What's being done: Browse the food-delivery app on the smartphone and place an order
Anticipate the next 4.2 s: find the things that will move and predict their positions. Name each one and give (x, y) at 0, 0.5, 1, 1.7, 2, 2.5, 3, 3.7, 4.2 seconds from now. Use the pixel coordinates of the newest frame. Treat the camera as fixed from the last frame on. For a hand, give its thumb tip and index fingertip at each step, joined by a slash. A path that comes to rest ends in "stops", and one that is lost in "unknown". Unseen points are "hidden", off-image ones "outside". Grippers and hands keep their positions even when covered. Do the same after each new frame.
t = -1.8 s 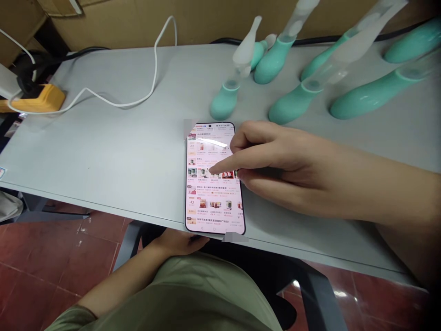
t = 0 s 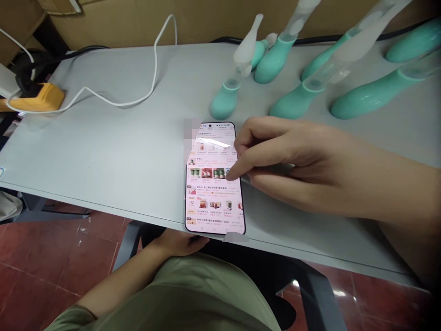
left hand: (204, 239)/(211, 227) (200, 234)/(210, 220) (202, 234)/(211, 219) (193, 232)/(204, 224) (187, 228)/(201, 215) (189, 221)/(193, 207) (183, 218)/(189, 210) (191, 232)/(198, 235) (187, 232)/(195, 237)
right hand: (249, 170)/(225, 181) (246, 171)/(218, 183) (248, 171)/(218, 180) (246, 174)/(215, 184) (243, 173)/(213, 180) (244, 172)/(213, 175) (245, 173)/(216, 183) (247, 172)/(215, 178) (245, 171)/(214, 177)

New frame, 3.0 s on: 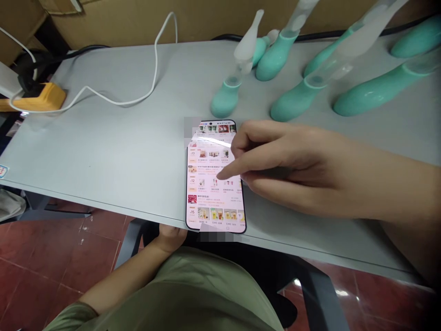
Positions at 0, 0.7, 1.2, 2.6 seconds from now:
left hand: (184, 217)/(190, 208) (192, 230)/(199, 233) (189, 230)/(196, 235) (200, 228)/(206, 217)

